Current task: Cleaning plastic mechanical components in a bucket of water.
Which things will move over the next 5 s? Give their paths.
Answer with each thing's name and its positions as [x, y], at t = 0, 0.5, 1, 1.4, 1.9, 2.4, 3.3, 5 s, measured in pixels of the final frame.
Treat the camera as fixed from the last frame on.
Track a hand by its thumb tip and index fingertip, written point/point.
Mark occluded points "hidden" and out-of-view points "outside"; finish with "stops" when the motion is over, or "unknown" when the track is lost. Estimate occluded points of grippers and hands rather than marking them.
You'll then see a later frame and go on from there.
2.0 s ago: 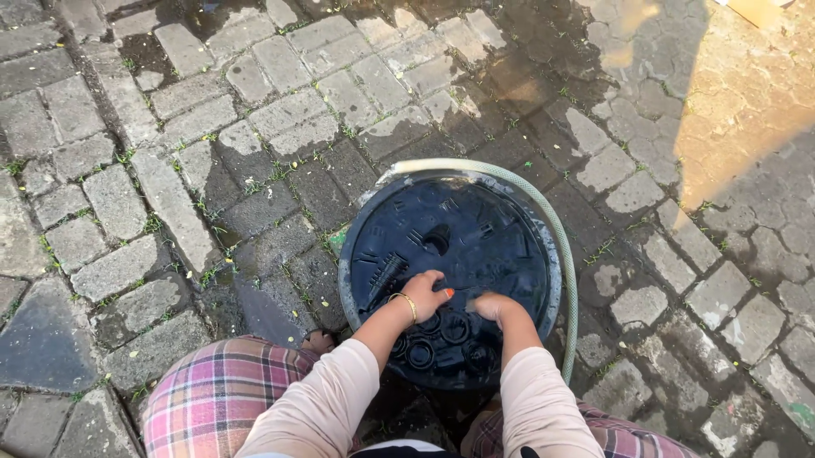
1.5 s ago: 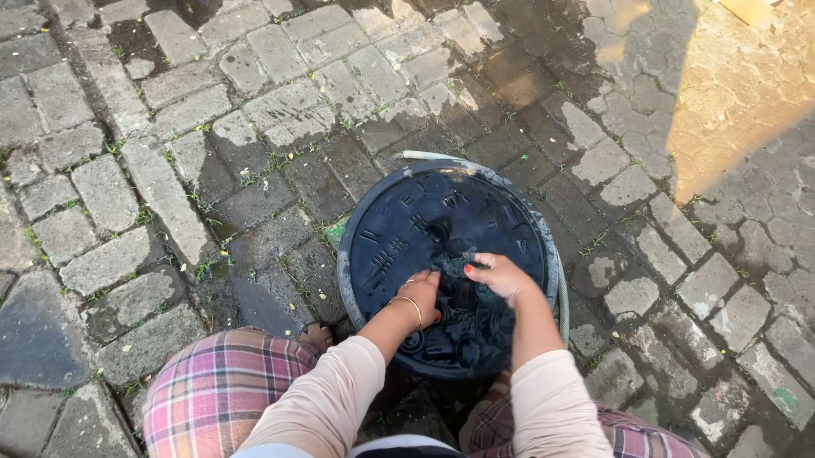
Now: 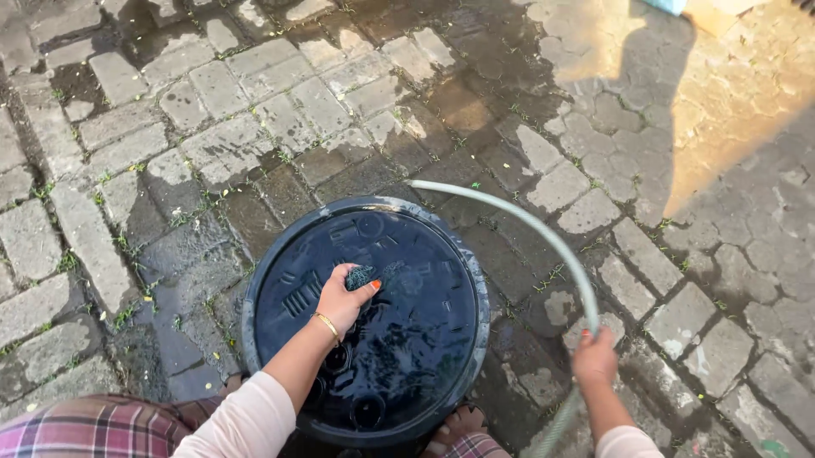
pale green garden hose: [548, 232] [582, 224] [623, 214] [443, 177] [434, 237] [428, 223] [470, 218] [547, 201]
left hand: [378, 283]/[365, 270] [371, 279]/[354, 267] [380, 278]/[360, 257] [380, 284]/[361, 261] [373, 288]/[348, 264] [362, 302]/[339, 285] [336, 294]/[318, 261] [398, 184]/[392, 109]

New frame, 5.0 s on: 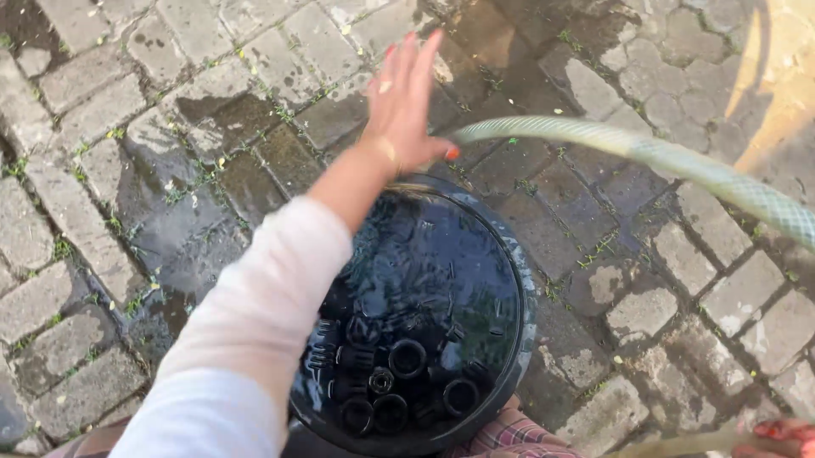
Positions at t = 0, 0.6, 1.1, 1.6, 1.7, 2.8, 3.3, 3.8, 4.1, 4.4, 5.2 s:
pale green garden hose: [637, 148] [731, 91] [690, 168] [634, 207] [644, 215] [598, 239] [610, 240] [604, 249] [630, 265] [632, 266] [606, 258]
left hand: [449, 153]/[443, 38] [630, 95]/[619, 76] [477, 176]/[460, 167] [444, 201]/[429, 200] [439, 200]/[426, 200] [385, 172]/[376, 185] [395, 197]/[384, 193] [394, 176]/[387, 169] [428, 205]/[415, 204] [439, 224]/[427, 218] [410, 229]/[405, 216]

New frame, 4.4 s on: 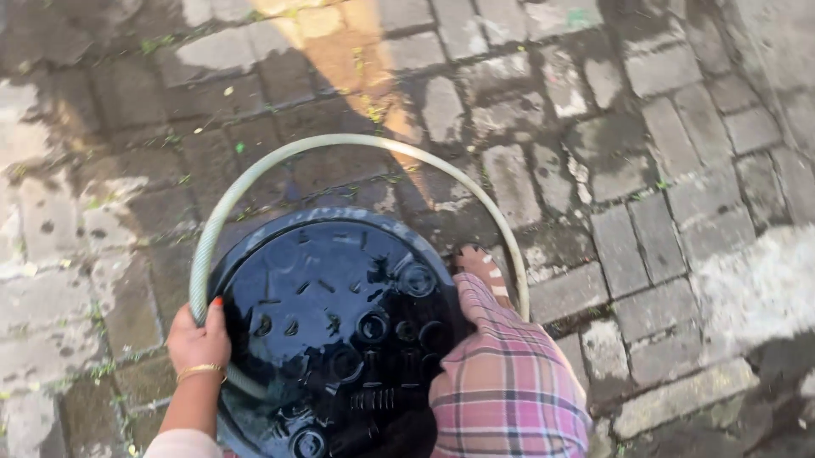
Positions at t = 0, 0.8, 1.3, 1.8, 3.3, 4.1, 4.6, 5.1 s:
pale green garden hose: [344, 139] [324, 159] [240, 200] [244, 212] [173, 200] [129, 158] [103, 135] [112, 192]
left hand: [214, 303]/[203, 309] [196, 343]/[181, 339] [175, 372]/[158, 386] [213, 357]/[199, 365] [245, 393]/[222, 378] [265, 361]/[200, 353] [208, 385]/[188, 370] [205, 384]/[188, 376]
right hand: [456, 274]/[453, 268] [460, 276]/[459, 272] [541, 278]/[535, 273] [402, 228]/[389, 218] [342, 353]/[314, 342] [197, 345]/[197, 335] [200, 374]/[142, 329] [279, 371]/[267, 374]

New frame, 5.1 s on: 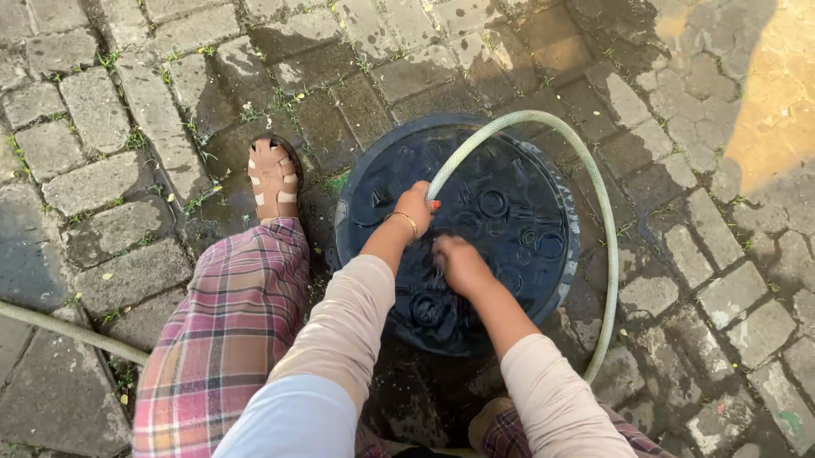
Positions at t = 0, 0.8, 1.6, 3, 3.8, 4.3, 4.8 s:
pale green garden hose: [554, 122] [612, 187] stops
dark green scouring net: hidden [546, 192] hidden [520, 221] [474, 220] [499, 216] [479, 219]
black plastic cylindrical fitting: hidden hidden [475, 219] [457, 220] [460, 228] [447, 228] [465, 223]
left hand: [432, 205]/[434, 192] [481, 278]/[473, 238] [469, 204]/[480, 216] [446, 201]/[461, 215] [454, 212]/[449, 208] [428, 205]/[447, 224] [463, 213]/[455, 201]
right hand: [441, 257]/[436, 248] [564, 183]/[568, 171] [487, 177]/[482, 191] [544, 179]/[536, 179] [486, 178]/[472, 197] [518, 177]/[513, 187] [493, 177]/[474, 194]

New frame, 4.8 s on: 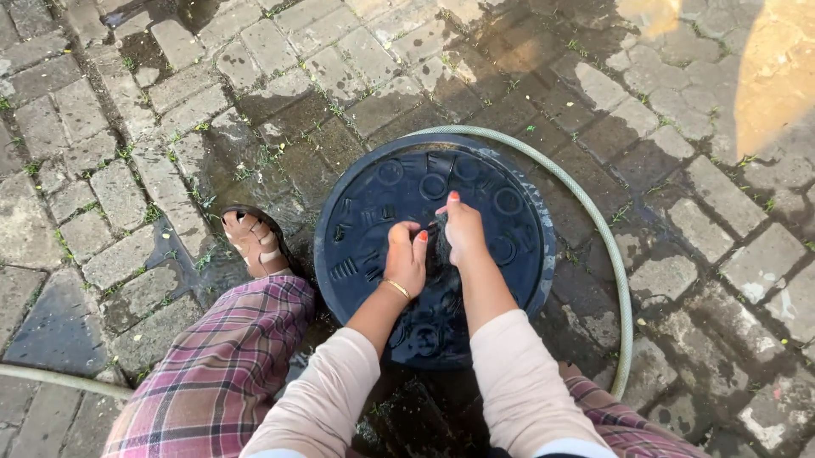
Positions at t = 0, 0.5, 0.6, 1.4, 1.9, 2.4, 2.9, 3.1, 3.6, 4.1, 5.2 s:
dark green scouring net: [442, 242] hidden hidden hidden [453, 230] [464, 284] [460, 264] [455, 256] [472, 213] [468, 244] [436, 245]
black plastic cylindrical fitting: [427, 248] [429, 228] [435, 225] [434, 236] [433, 242] [423, 237] [423, 228] [433, 227] [426, 231] [445, 250] [449, 265]
left hand: [421, 239]/[413, 230] [432, 229]/[424, 215] [436, 231]/[430, 217] [428, 227]/[433, 228] [422, 222]/[428, 224] [431, 239]/[421, 225] [440, 225]/[432, 212] [404, 212]/[412, 213] [449, 238]/[435, 225] [452, 269]/[440, 242] [431, 233]/[461, 255]
right hand: [445, 201]/[433, 219] [440, 201]/[433, 204] [452, 195]/[447, 203] [415, 221]/[412, 212] [450, 192]/[450, 213] [471, 306]/[472, 282] [451, 227]/[446, 233] [439, 235]/[443, 232] [467, 186]/[459, 184] [468, 203]/[462, 221] [426, 214]/[433, 222]

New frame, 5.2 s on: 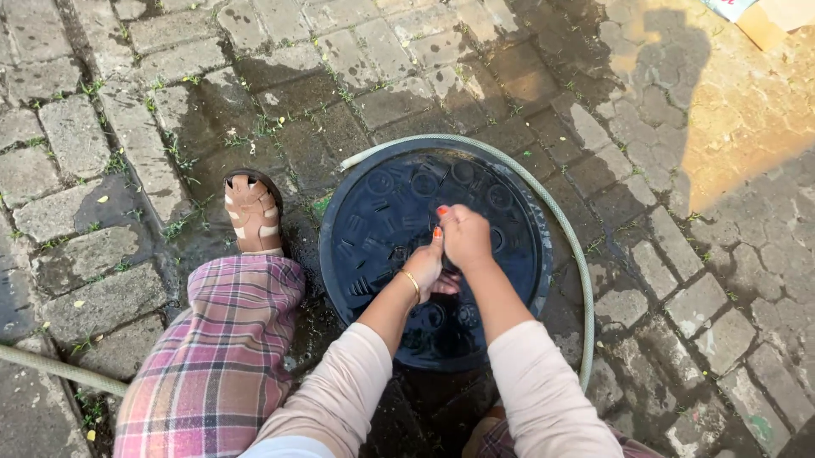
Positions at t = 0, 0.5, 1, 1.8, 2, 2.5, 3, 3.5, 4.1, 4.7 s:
dark green scouring net: [442, 242] [477, 235] [471, 215] [465, 229] [464, 233] [487, 207] [512, 202] [476, 191] [448, 170] [434, 200]
black plastic cylindrical fitting: [447, 263] [452, 250] [429, 225] [431, 231] [433, 229] [455, 217] [489, 223] [453, 206] [429, 211] [417, 208]
left hand: [436, 229]/[458, 255] [437, 222]/[460, 261] [426, 202]/[441, 216] [446, 226]/[425, 206] [429, 202]/[420, 204] [470, 221]/[446, 215] [482, 247]/[476, 204] [448, 214]/[444, 203] [416, 201]/[429, 208] [397, 189]/[416, 202]
right hand: [439, 209]/[441, 218] [483, 204]/[471, 216] [477, 179]/[471, 197] [447, 217]/[436, 224] [467, 209]/[460, 215] [502, 161]/[483, 184] [519, 145]/[504, 180] [490, 137]/[467, 176] [426, 170]/[426, 170] [438, 161]/[434, 155]

